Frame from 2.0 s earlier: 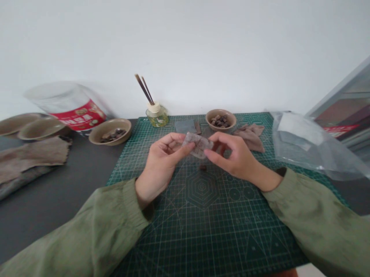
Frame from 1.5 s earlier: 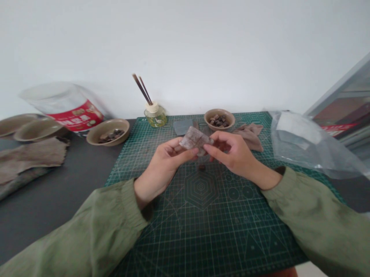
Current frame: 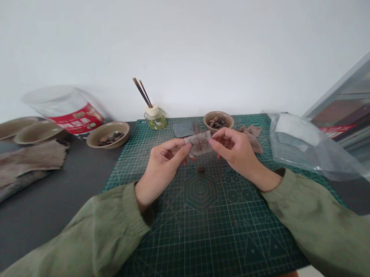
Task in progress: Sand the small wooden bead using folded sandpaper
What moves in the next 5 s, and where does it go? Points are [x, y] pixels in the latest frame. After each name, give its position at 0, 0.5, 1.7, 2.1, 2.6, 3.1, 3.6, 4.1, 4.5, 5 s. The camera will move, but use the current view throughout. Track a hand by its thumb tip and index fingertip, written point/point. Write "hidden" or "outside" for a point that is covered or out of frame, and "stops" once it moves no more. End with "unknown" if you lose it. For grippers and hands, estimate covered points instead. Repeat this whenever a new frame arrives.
worn whitish sandpaper piece with brown back: [199, 144] [199, 141] [198, 142] [200, 142] [201, 141] [199, 141] [200, 145] [200, 147] [173, 136] [162, 135]
left hand: [195, 145]/[193, 153] [196, 146]/[196, 144] [191, 149]/[189, 146] [193, 146]/[190, 146] [191, 150]/[190, 148] [189, 149]/[188, 148] [196, 147]/[191, 151] [193, 147]/[189, 149] [166, 134]/[164, 135] [153, 134]/[150, 126]
right hand: [206, 142]/[211, 144] [204, 143]/[210, 149] [205, 147]/[207, 144] [205, 142]/[210, 148] [215, 145]/[215, 144] [212, 144]/[213, 140] [203, 143]/[212, 149] [203, 143]/[211, 154] [208, 139]/[207, 150] [209, 140]/[206, 150]

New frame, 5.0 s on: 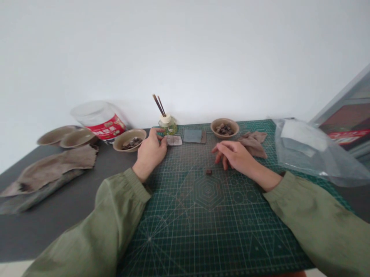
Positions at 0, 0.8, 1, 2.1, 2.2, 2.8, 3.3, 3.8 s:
blue-gray sandpaper pieces: [193, 135] [193, 135] [193, 135] [193, 127] [194, 138] [194, 142] [201, 151] [204, 146]
left hand: [166, 140]/[163, 133] [185, 147]/[187, 144] [185, 146]/[187, 145] [186, 143]/[191, 136] [187, 143]/[191, 139] [193, 154]/[191, 147] [196, 160]/[195, 164] [193, 155]/[194, 146]

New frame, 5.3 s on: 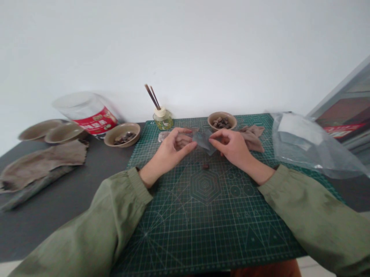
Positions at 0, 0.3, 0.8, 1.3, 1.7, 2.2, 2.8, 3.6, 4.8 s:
blue-gray sandpaper pieces: [203, 141] [197, 140] [169, 135] [167, 137] hidden hidden hidden [166, 139] [166, 139]
stained whitish sandpaper square with brown back: [193, 132] [193, 132] [193, 132] [193, 132] [193, 132] [194, 135] [196, 166] [208, 174] [212, 173]
small dark wooden bead: [206, 166] [206, 166] [206, 166] [206, 166] [206, 166] [205, 162] [210, 160] [217, 156] [215, 169]
left hand: [197, 144]/[193, 134] [195, 144]/[190, 141] [159, 133]/[153, 120] [177, 141]/[174, 129] [186, 146]/[190, 143] [189, 139]/[183, 135] [195, 156]/[188, 150] [204, 187]/[212, 161] [221, 188]/[218, 164]
right hand: [209, 141]/[210, 141] [207, 143]/[208, 136] [211, 140]/[210, 135] [211, 140]/[210, 137] [211, 140]/[209, 138] [202, 164]/[207, 159] [211, 139]/[214, 140] [217, 161]/[215, 156] [218, 175]/[217, 170]

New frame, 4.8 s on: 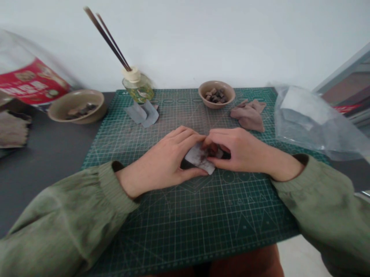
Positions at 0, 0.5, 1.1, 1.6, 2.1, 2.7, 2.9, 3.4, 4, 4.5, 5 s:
stained whitish sandpaper square with brown back: [201, 158] [202, 155] [203, 152] [203, 152] [203, 152] [203, 152] [203, 152] [203, 149] stops
small dark wooden bead: [206, 152] [206, 147] [206, 147] [206, 142] [205, 146] [206, 147] [209, 141] [205, 146] stops
left hand: [212, 174]/[209, 146] [200, 167]/[205, 143] [205, 165]/[202, 143] [206, 159]/[202, 135] [203, 151]/[199, 143] [204, 153]/[199, 143] [204, 160]/[204, 141] stops
right hand: [209, 159]/[207, 153] [206, 156]/[205, 149] [207, 155]/[202, 147] [203, 152]/[201, 141] [207, 159]/[206, 142] [209, 160]/[208, 143] [211, 152]/[211, 140] [208, 151]/[206, 147] [207, 150]/[206, 145] stops

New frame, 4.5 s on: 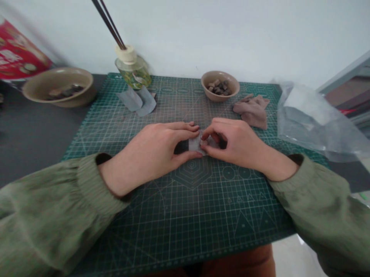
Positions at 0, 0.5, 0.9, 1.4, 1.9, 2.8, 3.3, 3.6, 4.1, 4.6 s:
left hand: [202, 154]/[203, 135] [202, 153]/[203, 135] [203, 155]/[205, 137] [204, 156]/[204, 137] [205, 155]/[204, 138] [203, 156]/[200, 135] [203, 155]/[200, 135] [202, 155]/[201, 135] [203, 155]/[203, 135] [190, 133]/[193, 112]

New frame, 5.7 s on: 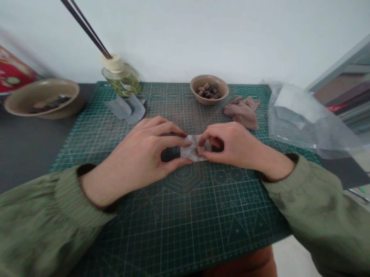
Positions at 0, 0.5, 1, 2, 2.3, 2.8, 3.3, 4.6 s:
stained whitish sandpaper square with brown back: [195, 148] [191, 148] [191, 148] [191, 148] [195, 149] [185, 139] [201, 120] [204, 134]
small dark wooden bead: [201, 149] [193, 145] [194, 147] [170, 133] hidden hidden hidden [184, 146]
left hand: [190, 162]/[192, 146] [193, 152]/[193, 142] [192, 157]/[194, 144] [173, 139]/[177, 131] [183, 148]/[188, 134] [188, 143]/[183, 138] [184, 138]/[174, 128] [186, 150]/[184, 146]
right hand: [198, 152]/[198, 147] [198, 164]/[197, 141] [199, 166]/[200, 146] [205, 132]/[213, 128] [201, 143]/[210, 137] [198, 138]/[213, 127] [201, 128]/[206, 129] [206, 139]/[205, 134]

